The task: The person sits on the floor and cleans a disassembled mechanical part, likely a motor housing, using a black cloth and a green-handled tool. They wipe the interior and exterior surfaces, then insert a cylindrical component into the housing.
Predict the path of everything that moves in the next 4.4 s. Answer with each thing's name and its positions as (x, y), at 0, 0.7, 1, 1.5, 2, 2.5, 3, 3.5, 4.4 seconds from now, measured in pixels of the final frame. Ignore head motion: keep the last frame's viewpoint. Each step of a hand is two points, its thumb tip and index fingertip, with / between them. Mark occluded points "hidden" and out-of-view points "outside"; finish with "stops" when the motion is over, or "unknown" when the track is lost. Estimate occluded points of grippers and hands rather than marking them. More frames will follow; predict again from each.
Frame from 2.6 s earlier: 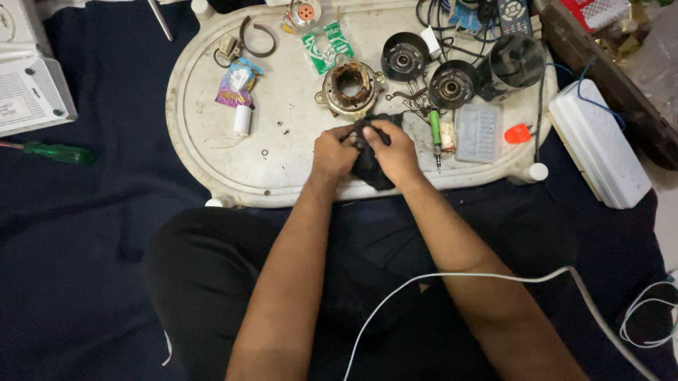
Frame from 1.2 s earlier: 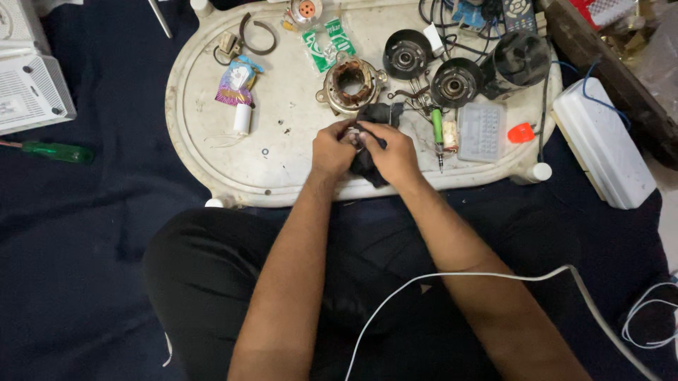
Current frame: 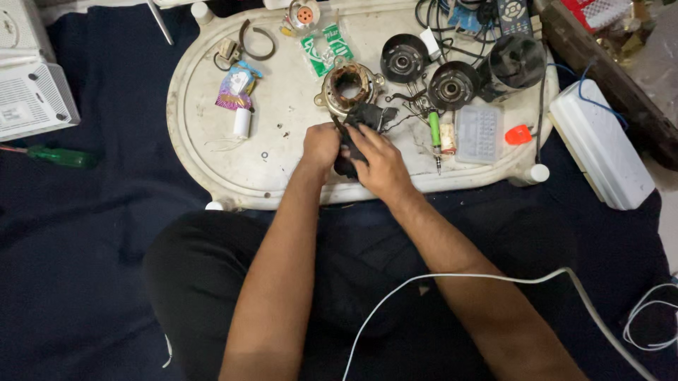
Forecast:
black cloth: (358, 133) (367, 144) (371, 144) (373, 126) (362, 135) (383, 126) (379, 135) (369, 129) (363, 135)
metal rotor with shaft: (341, 138) (344, 139) (358, 134) (351, 140) (350, 141) (358, 147) (361, 139) (347, 139) (350, 152)
left hand: (338, 132)/(350, 136) (341, 140)/(355, 144) (357, 138)/(369, 144) (342, 131)/(358, 137) (340, 130)/(352, 139) (352, 135)/(362, 150) (348, 113)/(360, 135) (337, 126)/(344, 134) (347, 138)/(349, 157)
right hand: (352, 155)/(349, 126) (368, 129)/(378, 111) (379, 119)/(382, 125) (382, 120)/(374, 113) (361, 130)/(362, 122) (391, 105)/(387, 104) (374, 124)/(375, 119) (357, 136)/(364, 125) (356, 146)/(356, 132)

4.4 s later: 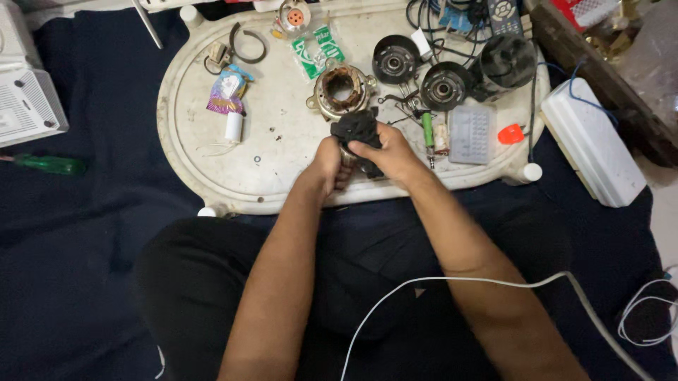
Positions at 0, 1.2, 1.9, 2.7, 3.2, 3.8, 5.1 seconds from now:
black cloth: (359, 135) (379, 129) (432, 101) (370, 119) (389, 120) (350, 131) (363, 138)
metal rotor with shaft: (346, 152) (363, 140) (343, 142) (352, 141) (354, 139) (336, 143) hidden
left hand: (343, 138)/(346, 157) (349, 128)/(350, 146) (324, 127)/(345, 146) (340, 121)/(359, 133) (344, 121)/(364, 136) (316, 123)/(333, 119) (337, 123)/(348, 127)
right hand: (352, 146)/(352, 133) (382, 118)/(380, 113) (444, 82)/(450, 83) (370, 118)/(376, 104) (398, 104)/(394, 95) (352, 149)/(346, 133) (353, 143)/(364, 135)

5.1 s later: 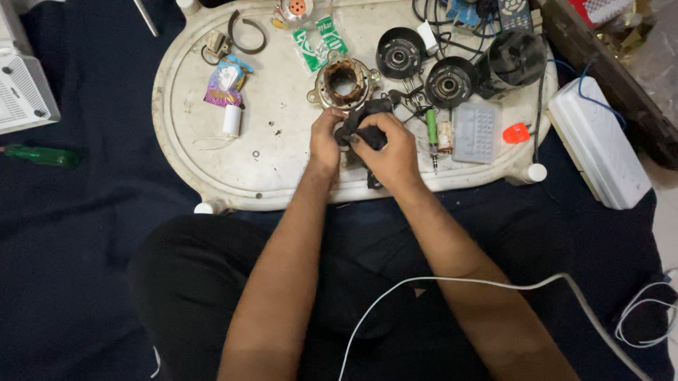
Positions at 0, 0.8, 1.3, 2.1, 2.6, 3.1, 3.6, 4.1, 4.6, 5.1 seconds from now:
black cloth: (364, 132) (354, 128) (366, 146) (367, 130) (360, 138) (373, 130) (366, 152) (380, 152) (385, 146) (368, 143)
metal rotor with shaft: hidden (330, 133) (327, 132) (351, 133) (341, 135) (356, 137) (349, 128) (364, 126) (366, 129) (353, 129)
left hand: (337, 116)/(349, 121) (319, 121)/(332, 121) (315, 116)/(327, 114) (339, 120)/(356, 121) (332, 124)/(344, 124) (343, 121)/(359, 124) (333, 117)/(347, 116) (359, 122)/(367, 117) (351, 116)/(364, 110) (339, 115)/(342, 106)
right hand: (354, 138)/(365, 129) (345, 145)/(342, 131) (370, 127)/(364, 122) (355, 132)/(364, 122) (348, 136)/(363, 131) (369, 134)/(370, 118) (362, 132)/(377, 134) (374, 131)/(388, 127) (377, 124)/(388, 113) (360, 133)/(372, 123)

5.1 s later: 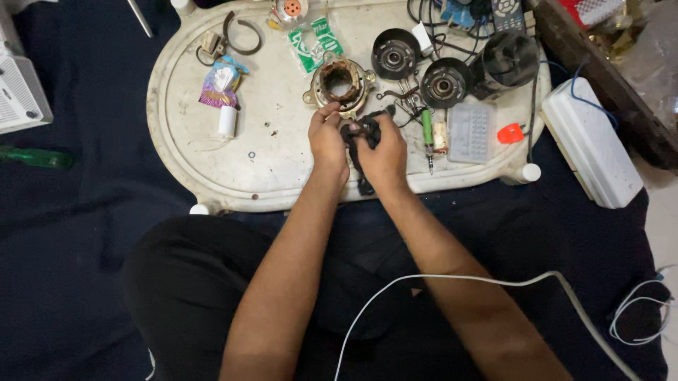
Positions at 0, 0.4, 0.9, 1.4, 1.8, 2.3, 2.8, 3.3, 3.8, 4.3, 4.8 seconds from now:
black cloth: (366, 142) (371, 141) (367, 142) (381, 147) (384, 159) (365, 150) (360, 128) (356, 132) (367, 149) (372, 158) (387, 160)
metal rotor with shaft: (351, 128) (360, 123) (354, 119) (366, 121) (369, 121) (341, 116) (343, 123) (328, 123) (352, 121) (356, 125) (371, 129)
left hand: (337, 114)/(340, 105) (350, 111)/(364, 112) (343, 112)/(352, 105) (376, 138)/(359, 99) (379, 142)/(362, 110) (346, 110)/(341, 102) (336, 112)/(350, 117) (325, 111)/(336, 112) (351, 117)/(353, 106) (366, 133)/(356, 111) (375, 145)/(379, 119)
right hand: (357, 132)/(370, 122) (369, 130)/(376, 119) (362, 125)/(376, 122) (377, 113)/(377, 113) (381, 121)/(374, 124) (356, 126)/(358, 123) (349, 134)/(348, 114) (348, 148)/(344, 123) (367, 127)/(370, 121) (369, 136)/(363, 134) (387, 131)/(382, 130)

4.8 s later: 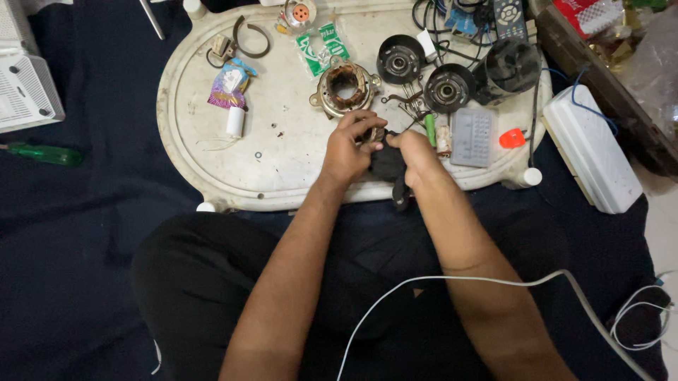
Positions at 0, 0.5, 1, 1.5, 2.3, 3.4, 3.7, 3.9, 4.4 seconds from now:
black cloth: (389, 164) (400, 140) (394, 142) (380, 149) (380, 161) (372, 157) (370, 162) (370, 164) (365, 153)
metal rotor with shaft: (375, 133) (348, 125) (347, 135) (350, 131) (350, 130) (345, 129) (341, 130) (340, 129) hidden
left hand: (378, 148)/(383, 124) (329, 112)/(345, 107) (334, 115)/(359, 124) (332, 118)/(354, 114) (343, 123)/(356, 119) (325, 105)/(367, 110) (344, 104)/(362, 117) (341, 112)/(366, 121) (350, 107)/(374, 122)
right hand: (389, 135)/(384, 135) (402, 118)/(414, 103) (388, 135)/(416, 111) (385, 126)/(383, 115) (367, 132)/(364, 112) (367, 130)/(364, 119) (358, 146)/(356, 121) (358, 148)/(355, 111) (360, 139)/(366, 119)

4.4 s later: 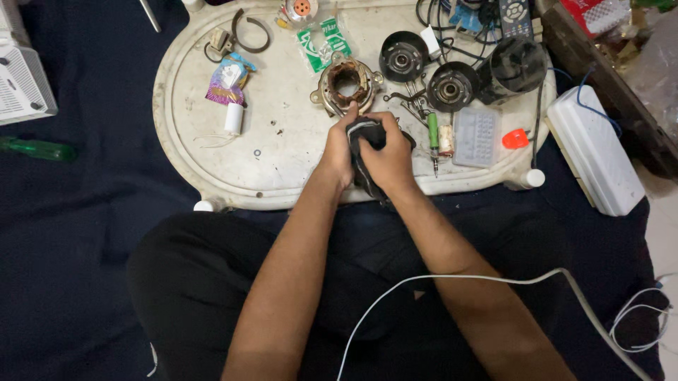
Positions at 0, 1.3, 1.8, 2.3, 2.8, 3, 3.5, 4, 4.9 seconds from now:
black cloth: (368, 151) (380, 144) (382, 144) (377, 148) (387, 143) (400, 142) (396, 168) (408, 168) (318, 155)
metal rotor with shaft: hidden (359, 127) (361, 129) (346, 126) (360, 125) (359, 128) (361, 126) (429, 119) (395, 129)
left hand: (352, 104)/(376, 119) (363, 108)/(383, 119) (367, 109)/(379, 114) (347, 105)/(374, 112) (370, 114)/(373, 121) (352, 109)/(360, 113) (372, 123)/(368, 110) (411, 181)/(385, 109) (363, 118)/(346, 77)
right hand: (363, 138)/(369, 117) (388, 118)/(382, 113) (384, 119)/(382, 113) (363, 132)/(369, 110) (390, 119)/(389, 115) (434, 108)/(444, 98) (378, 122)/(381, 104) (455, 93)/(437, 100) (419, 104)/(407, 109)

